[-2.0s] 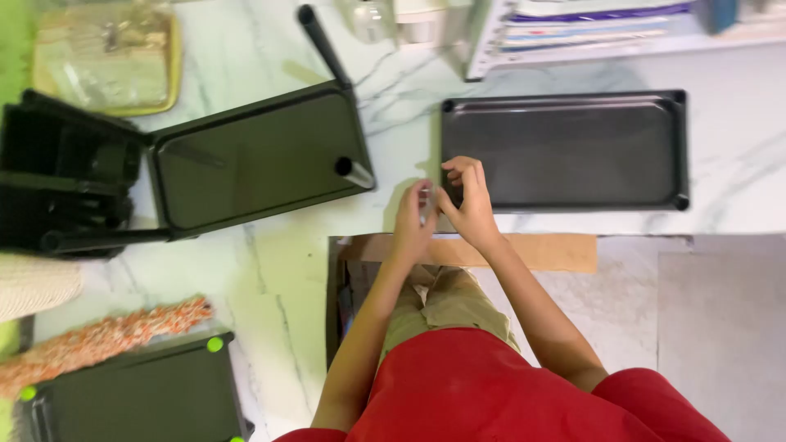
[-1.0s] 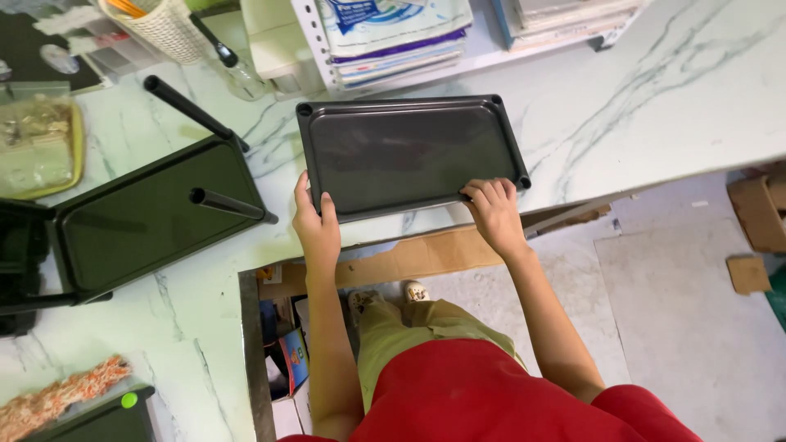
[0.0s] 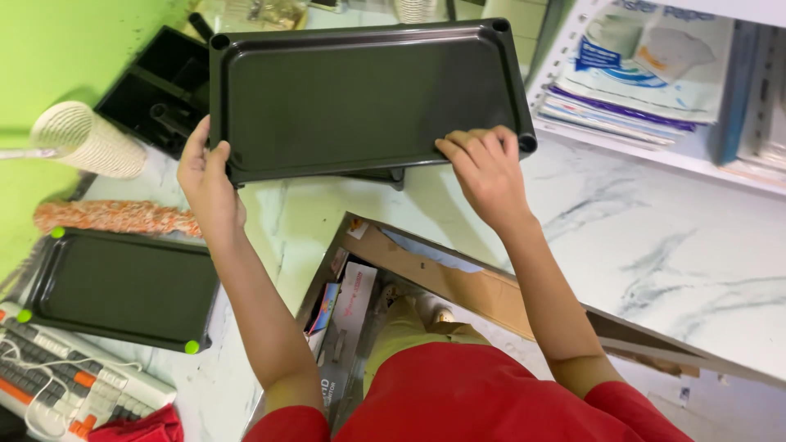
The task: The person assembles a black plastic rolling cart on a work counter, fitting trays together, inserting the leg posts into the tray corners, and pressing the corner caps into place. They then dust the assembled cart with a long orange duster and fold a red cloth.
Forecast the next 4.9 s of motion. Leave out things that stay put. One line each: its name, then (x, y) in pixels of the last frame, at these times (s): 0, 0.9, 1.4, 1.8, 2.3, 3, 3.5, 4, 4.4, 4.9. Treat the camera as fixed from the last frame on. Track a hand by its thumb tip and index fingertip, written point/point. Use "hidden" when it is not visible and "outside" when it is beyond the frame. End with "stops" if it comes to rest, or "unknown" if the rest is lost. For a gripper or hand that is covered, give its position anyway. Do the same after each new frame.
black plastic tray: (371, 101) (237, 41) (223, 41) (230, 38) (238, 57) (252, 80) (245, 87) stops
left hand: (224, 144)/(211, 115) (84, 55)/(117, 51) (79, 49)/(120, 45) (88, 50)/(128, 42) (110, 74)/(138, 61) (136, 102)/(154, 80) (130, 106)/(150, 85) (127, 114)/(146, 99) (140, 122)/(152, 113) (134, 123)/(145, 115)
right hand: (456, 157)/(443, 141) (354, 64)/(347, 51) (353, 66)/(344, 49) (371, 74)/(361, 58) (363, 97)/(356, 85) (358, 143)/(350, 134) (351, 154)/(340, 142) (353, 157)/(339, 141) (354, 156)/(342, 143) (351, 172)/(345, 149)

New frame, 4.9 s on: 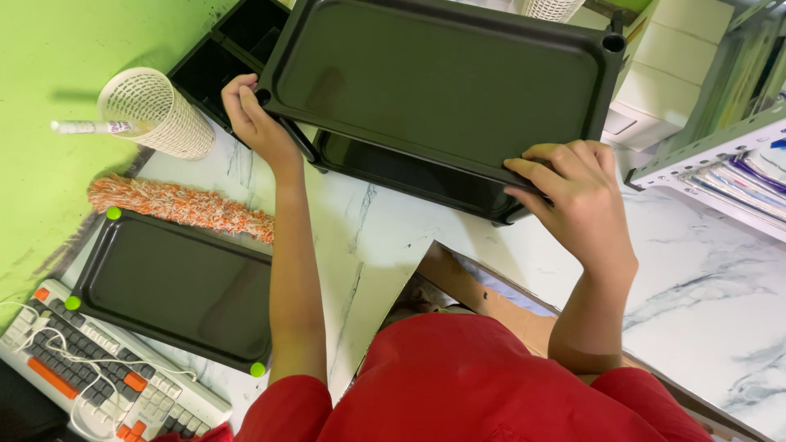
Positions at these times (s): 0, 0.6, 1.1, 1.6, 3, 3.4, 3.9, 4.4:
black plastic tray: (442, 81) (443, 81) (447, 92) (455, 95) (460, 89) (462, 87) (446, 92) (440, 91)
left hand: (243, 89)/(254, 80) (503, 191)/(505, 168) (572, 207)/(573, 178) (568, 212)/(567, 186) (565, 213)/(573, 191) (567, 204)/(553, 197) (551, 191)/(545, 199) (540, 195)/(536, 203)
right hand: (508, 192)/(514, 165) (597, 95)/(620, 51) (570, 87)/(589, 45) (581, 78)/(594, 46) (628, 60)/(597, 34) (660, 53)/(617, 34) (622, 41)/(590, 44) (612, 47)/(586, 54)

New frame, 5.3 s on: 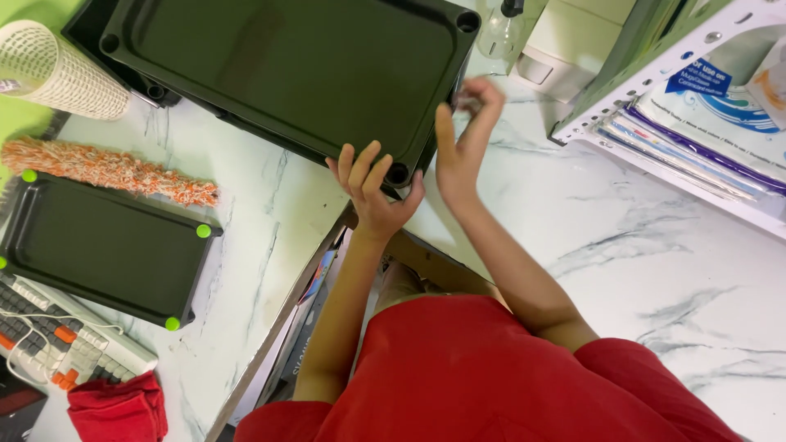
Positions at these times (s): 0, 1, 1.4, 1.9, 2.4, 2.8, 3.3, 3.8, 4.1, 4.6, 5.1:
black plastic tray: (292, 68) (307, 82) (317, 78) (317, 82) (315, 67) (325, 66) (326, 72) (359, 53) (355, 70) (328, 46) (345, 47)
black tray with four upright posts: (295, 147) (295, 147) (295, 147) (295, 147) (295, 147) (295, 147) (295, 147) (295, 147) (335, 155) (314, 160) (327, 159)
left hand: (414, 169)/(385, 158) (400, 174)/(407, 164) (402, 172)/(410, 165) (408, 191)/(404, 190) (477, 71)/(469, 52) (522, 15)/(506, 1) (505, 28)/outside unknown
right hand: (444, 108)/(467, 82) (419, 167)/(398, 166) (421, 163)/(400, 166) (509, 97)/(484, 113) (505, 7)/(471, 17) (516, 12)/(486, 9) (506, 17)/(475, 23) outside (384, 154)/(370, 105) (409, 75)/(367, 65) (405, 96)/(420, 40)

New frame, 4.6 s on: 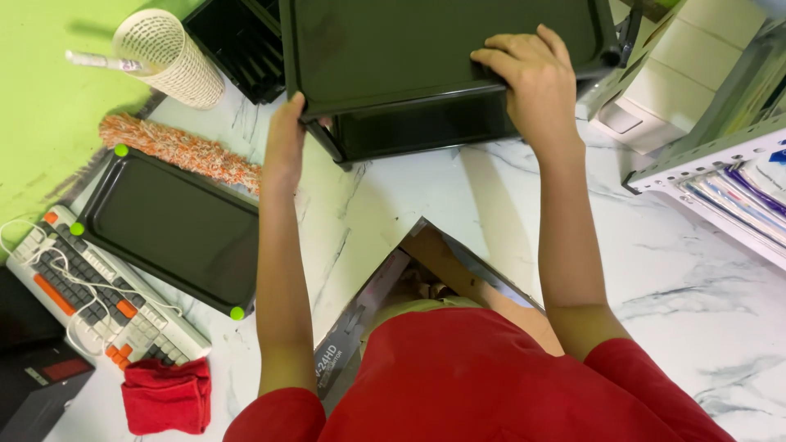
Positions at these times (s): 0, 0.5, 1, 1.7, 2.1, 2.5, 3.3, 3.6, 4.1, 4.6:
black plastic tray: (448, 37) (462, 41) (445, 64) (453, 66) (454, 54) (478, 32) (503, 16) (491, 22) (477, 32) (499, 39)
black tray with four upright posts: (430, 130) (448, 127) (372, 107) (372, 107) (372, 107) (372, 107) (372, 107) (429, 120) (462, 107) (358, 132)
left hand: (296, 93)/(319, 104) (399, 132)/(417, 138) (407, 133)/(419, 159) (409, 138)/(422, 160) (315, 76)/(341, 88) (341, 14)/outside (350, 21)/(366, 7) (331, 20)/(351, 13) outside/(336, 4) (269, 88)/(259, 74)
right hand: (520, 70)/(485, 55) (506, 92)/(541, 38) (437, 131)/(425, 150) (447, 141)/(433, 160) (449, 107)/(461, 151) outside outside/(348, 11) (360, 22)/outside (291, 113)/(280, 84) (293, 120)/(281, 96)

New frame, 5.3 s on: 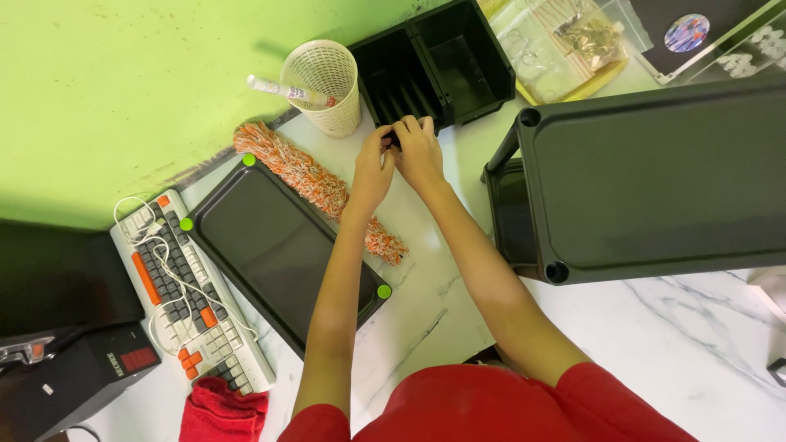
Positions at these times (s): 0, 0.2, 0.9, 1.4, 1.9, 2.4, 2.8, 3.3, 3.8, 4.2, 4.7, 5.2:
black plastic tube post: hidden hidden (410, 137) (456, 142) (613, 91) (590, 23) (579, 26) (570, 44) (565, 45) (561, 46) (566, 36) (568, 34)
black plastic tube post: hidden hidden (397, 136) (409, 136) (495, 116) (479, 140) (481, 141) (478, 153) (478, 155) (478, 155) (478, 155) (486, 152)
left hand: (390, 149)/(388, 126) (392, 158)/(394, 128) (408, 148)/(405, 123) (427, 132)/(412, 104) (535, 81)/(529, 51) (520, 101)/(507, 74) (521, 102)/(514, 84) (516, 109)/(504, 111) (511, 112)/(510, 99) (507, 108)/(506, 97) (509, 110)/(512, 85) (518, 109)/(510, 86)
right hand: (395, 148)/(393, 130) (400, 157)/(398, 134) (417, 143)/(413, 121) (444, 143)/(455, 101) (663, 31)/(665, 5) outside outside (544, 2)/(563, 15) outside/(547, 8) outside/(546, 8) outside/(546, 1) (542, 4)/outside

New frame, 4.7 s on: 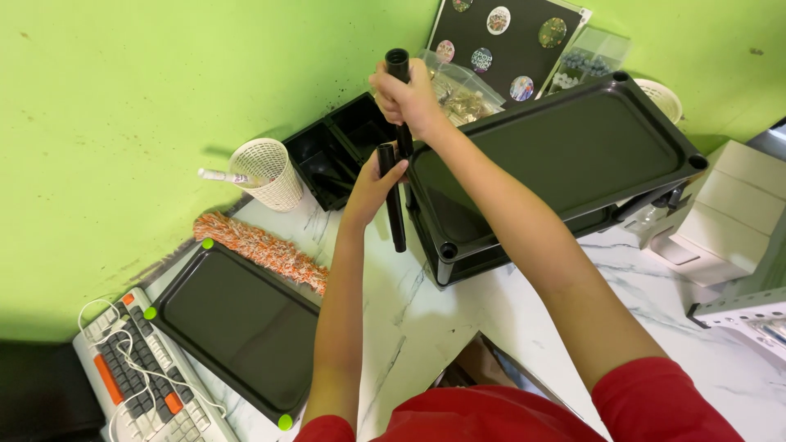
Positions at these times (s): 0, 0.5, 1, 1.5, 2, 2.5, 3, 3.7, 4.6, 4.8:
black plastic tube post: (402, 106) (408, 103) (407, 121) stops
black plastic tube post: (393, 199) (392, 192) (412, 164) (461, 198) (459, 227) (459, 231) (464, 233) (464, 230) (490, 236) (490, 236)
left hand: (405, 161)/(404, 145) (404, 158)/(396, 144) (426, 151)/(415, 119) (454, 278)/(441, 207) (457, 284)/(445, 267) (457, 282)/(447, 258) (459, 282)/(452, 257) (455, 282)/(451, 255) (368, 212)/(358, 182) (369, 207)/(360, 172)
right hand: (371, 79)/(387, 88) (388, 90)/(397, 78) (412, 207)/(403, 176) (434, 212)/(444, 222) (430, 245)/(440, 248) (434, 246)/(442, 246) (430, 225)/(443, 238) (431, 224)/(443, 241) (350, 240)/(351, 215) (356, 215)/(363, 186)

